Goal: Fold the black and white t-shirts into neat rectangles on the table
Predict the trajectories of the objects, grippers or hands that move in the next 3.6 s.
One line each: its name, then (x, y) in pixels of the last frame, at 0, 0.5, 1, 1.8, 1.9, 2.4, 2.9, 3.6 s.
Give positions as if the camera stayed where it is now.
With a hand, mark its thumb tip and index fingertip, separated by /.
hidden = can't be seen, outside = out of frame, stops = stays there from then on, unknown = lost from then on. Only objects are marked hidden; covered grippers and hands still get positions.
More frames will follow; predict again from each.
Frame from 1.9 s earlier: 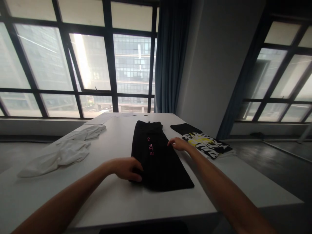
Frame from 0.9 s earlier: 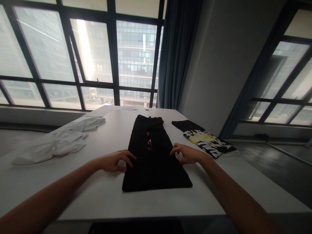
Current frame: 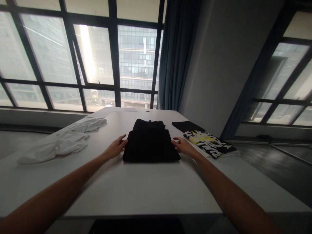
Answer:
left hand: (130, 141)/(130, 137) (133, 151)/(136, 142) (136, 133)/(137, 130) (136, 151)/(138, 144) (128, 154)/(134, 146) (127, 148)/(133, 147) (127, 128)/(128, 127) (142, 151)/(144, 144)
right hand: (170, 141)/(170, 141) (168, 149)/(165, 142) (169, 139)/(165, 138) (163, 146)/(162, 142) (174, 148)/(168, 143) (173, 146)/(167, 145) (170, 131)/(168, 132) (157, 147)/(156, 141)

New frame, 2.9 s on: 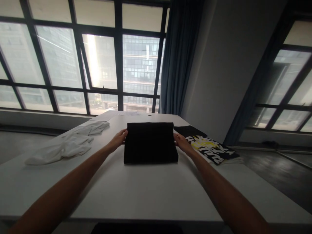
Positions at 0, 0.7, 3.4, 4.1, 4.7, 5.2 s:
black t-shirt with pink print: (151, 143) (148, 147) (187, 129) stops
white t-shirt: (70, 143) (70, 143) (98, 137) (132, 146) (136, 145) (141, 146)
left hand: (130, 133)/(130, 132) (144, 156)/(145, 148) (134, 145)/(133, 141) (110, 144)/(110, 139) (109, 132)/(107, 135) (109, 143)/(109, 132)
right hand: (172, 136)/(170, 137) (158, 152)/(158, 146) (164, 144)/(167, 142) (171, 147)/(169, 144) (170, 150)/(166, 144) (186, 151)/(185, 149)

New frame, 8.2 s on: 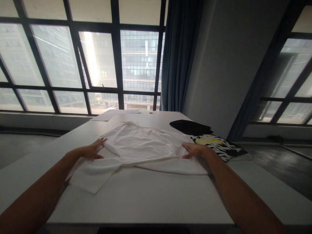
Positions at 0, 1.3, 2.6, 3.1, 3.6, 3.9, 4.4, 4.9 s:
white t-shirt: (141, 151) (143, 164) (138, 149) (135, 148) (136, 149) (134, 150) (139, 149) (138, 148)
right hand: (184, 158)/(181, 145) (190, 169)/(197, 171) unknown

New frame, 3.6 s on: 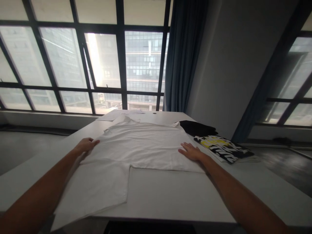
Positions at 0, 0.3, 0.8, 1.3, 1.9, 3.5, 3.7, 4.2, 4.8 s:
white t-shirt: (141, 148) (141, 150) (146, 148) (145, 148) (147, 142) (147, 144) (146, 144) (146, 144) (139, 144)
right hand: (178, 150)/(180, 144) (179, 150)/(181, 144) (199, 156)/(194, 154) (192, 166)/(192, 164) (189, 139)/(191, 145) (202, 155)/(200, 151) (198, 152)/(198, 149) (190, 148)/(188, 143) (154, 142)/(151, 140)

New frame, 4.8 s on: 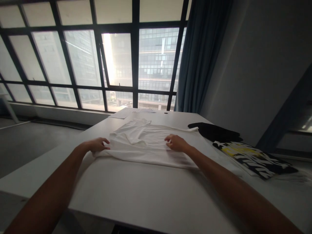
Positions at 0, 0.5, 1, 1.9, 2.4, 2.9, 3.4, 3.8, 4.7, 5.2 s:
white t-shirt: (151, 145) (152, 146) (153, 145) (160, 144) (162, 143) (164, 141) (162, 142) (161, 144) stops
left hand: (109, 150)/(109, 145) (99, 163)/(107, 149) (114, 141)/(112, 136) (126, 154)/(127, 144) (155, 148)/(153, 145) (148, 136)/(147, 136) (148, 159)/(147, 146) (139, 156)/(141, 148) (120, 143)/(116, 138) (121, 143)/(121, 137)
right hand: (168, 145)/(165, 142) (135, 130)/(135, 131) (141, 133)/(139, 127) (195, 158)/(194, 151) (219, 163)/(217, 157) (213, 142)/(216, 138) (216, 152)/(215, 148) (222, 161)/(221, 153) (233, 171)/(235, 168) (210, 154)/(210, 149)

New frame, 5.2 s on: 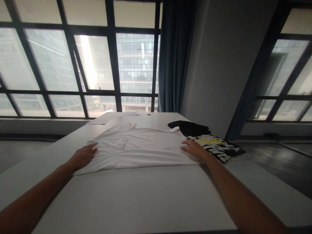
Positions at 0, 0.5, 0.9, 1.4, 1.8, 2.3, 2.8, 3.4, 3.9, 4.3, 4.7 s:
white t-shirt: (140, 148) (139, 160) (139, 158) (144, 158) (136, 163) (136, 163) (140, 162) (146, 150) (145, 148) (158, 146) (147, 142)
left hand: (96, 150)/(98, 144) (101, 152)/(94, 158) (119, 130)/(120, 129) (125, 127)/(126, 126) unknown

